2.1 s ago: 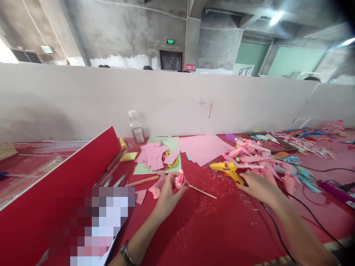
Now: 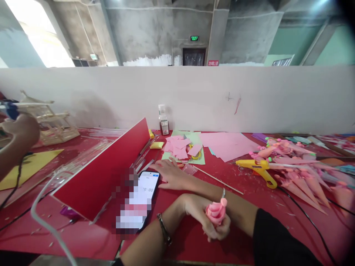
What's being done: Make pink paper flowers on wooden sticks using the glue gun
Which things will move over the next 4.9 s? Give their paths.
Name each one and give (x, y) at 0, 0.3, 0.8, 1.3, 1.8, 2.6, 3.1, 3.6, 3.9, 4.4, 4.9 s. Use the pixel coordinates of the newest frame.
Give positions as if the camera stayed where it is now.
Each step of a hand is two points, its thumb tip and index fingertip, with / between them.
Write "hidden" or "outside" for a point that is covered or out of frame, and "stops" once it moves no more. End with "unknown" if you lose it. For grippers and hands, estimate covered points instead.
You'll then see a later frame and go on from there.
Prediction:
pink paper cone flower: (216, 213) (218, 200) (208, 182) (206, 179) (205, 190) (203, 171) (201, 170) (204, 171) (204, 170) (203, 170) (206, 172)
pink clay in clear wrapper: (189, 170) (189, 170) (192, 167) (194, 165) stops
small pink clay piece: hidden hidden hidden (180, 177) (195, 176) (218, 175) hidden hidden hidden hidden hidden
left hand: (217, 241)/(216, 230) (229, 226)/(225, 216) (220, 196)/(218, 190) (220, 194)/(216, 190) (212, 210)/(212, 206) (214, 178)/(210, 178) (213, 174)/(210, 178) (214, 174)/(211, 179) (213, 173)/(208, 182) (212, 172)/(210, 179) (217, 177)/(214, 181)
right hand: (160, 185)/(152, 165) (184, 164)/(181, 156) unknown

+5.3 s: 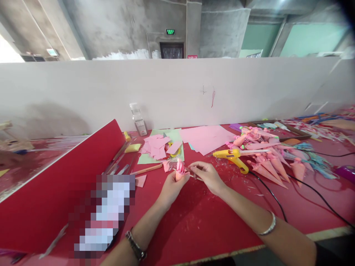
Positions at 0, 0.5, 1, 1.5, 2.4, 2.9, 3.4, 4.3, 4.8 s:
pink paper cone flower: (179, 171) (177, 171) (178, 171) (181, 171) (182, 172) (150, 175) (165, 174) (184, 172) (184, 172)
left hand: (190, 174)/(189, 175) (187, 174)/(185, 175) (186, 174)/(186, 171) (187, 176)/(187, 174) (188, 178)/(187, 178) (161, 178)/(162, 182) unknown

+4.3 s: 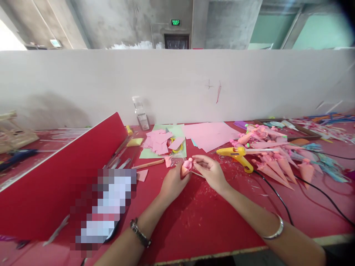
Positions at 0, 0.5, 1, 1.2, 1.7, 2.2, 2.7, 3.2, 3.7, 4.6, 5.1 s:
pink paper cone flower: (186, 168) (186, 168) (186, 168) (186, 168) (184, 165) (171, 160) (180, 164) (180, 165) (180, 165) (182, 167) (187, 171)
left hand: (188, 174)/(187, 170) (189, 174)/(187, 169) (189, 174)/(187, 169) (189, 173)/(187, 167) (189, 171)/(187, 165) (180, 164)/(177, 163) (190, 167)/(189, 171) (191, 168)/(187, 176) (190, 168)/(185, 176) (192, 172)/(191, 173) (196, 177)/(195, 177)
right hand: (195, 164)/(193, 160) (194, 167)/(192, 164) (193, 167)/(191, 166) (195, 166)/(190, 164) (195, 167)/(192, 163) (186, 182)/(183, 181) (192, 169)/(188, 167) (191, 172)/(188, 169) (191, 172)/(188, 170) (199, 160)/(195, 157) (197, 163)/(197, 166)

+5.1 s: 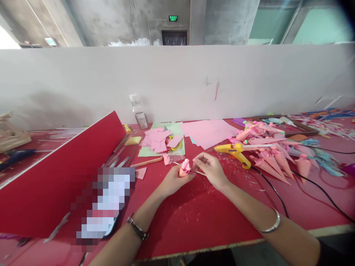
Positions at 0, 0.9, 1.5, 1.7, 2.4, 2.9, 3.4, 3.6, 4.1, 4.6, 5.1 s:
pink paper cone flower: (185, 168) (185, 170) (184, 169) (184, 169) (184, 170) (183, 169) (177, 161) (177, 162) (178, 163) (180, 165) (182, 166)
left hand: (194, 174)/(193, 173) (195, 176)/(195, 175) (194, 175)/(194, 174) (194, 176)/(194, 175) (194, 177)/(194, 175) (194, 175)/(194, 174) (189, 164)/(188, 172) (188, 164)/(187, 173) (189, 165)/(188, 176) (192, 170)/(188, 173) (191, 170)/(188, 171)
right hand: (195, 160)/(194, 163) (195, 161)/(191, 156) (193, 164)/(186, 162) (192, 166)/(187, 163) (191, 166)/(188, 164) (193, 162)/(188, 160) (191, 166)/(186, 163) (191, 168)/(187, 167) (192, 166)/(190, 168) (195, 159)/(195, 161) (196, 160)/(196, 164)

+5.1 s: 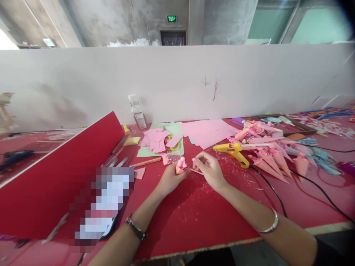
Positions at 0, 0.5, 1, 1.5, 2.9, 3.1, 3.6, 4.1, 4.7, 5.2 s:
pink paper cone flower: (181, 166) (182, 167) (183, 171) (184, 171) (112, 175) (129, 168) (174, 160) (175, 164) (173, 164) (177, 169)
left hand: (190, 170)/(186, 171) (185, 171)/(184, 171) (188, 174)/(188, 172) (186, 175)/(187, 172) (120, 176)/(116, 167) (141, 172)/(138, 173) (186, 165)/(182, 171) (188, 169)/(183, 177) (186, 168)/(182, 173) (190, 174)/(188, 175)
right hand: (194, 160)/(195, 164) (194, 162)/(191, 160) (188, 170)/(182, 170) (188, 171)/(181, 171) (192, 168)/(187, 160) (191, 168)/(186, 161) (189, 169)/(183, 164) (187, 171)/(185, 173) (197, 155)/(195, 157) (193, 161)/(188, 163)

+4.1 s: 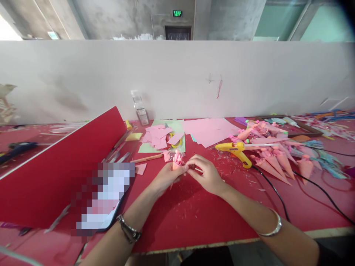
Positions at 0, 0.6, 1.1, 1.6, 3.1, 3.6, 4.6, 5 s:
pink paper cone flower: (177, 161) (175, 161) (179, 166) (181, 167) (187, 173) (188, 176) (184, 173) (184, 174)
left hand: (189, 166)/(184, 174) (188, 165)/(184, 171) (191, 172)/(190, 173) (192, 172)/(192, 171) (184, 178)/(186, 175) (186, 180)/(187, 179) (185, 176)/(187, 178) (186, 177)/(188, 177)
right hand: (189, 169)/(186, 170) (200, 153)/(197, 155) (195, 159)/(190, 160) (197, 157)/(190, 153) (189, 167)/(184, 168) (189, 168)/(189, 171) (196, 166)/(181, 161) (195, 168)/(181, 169)

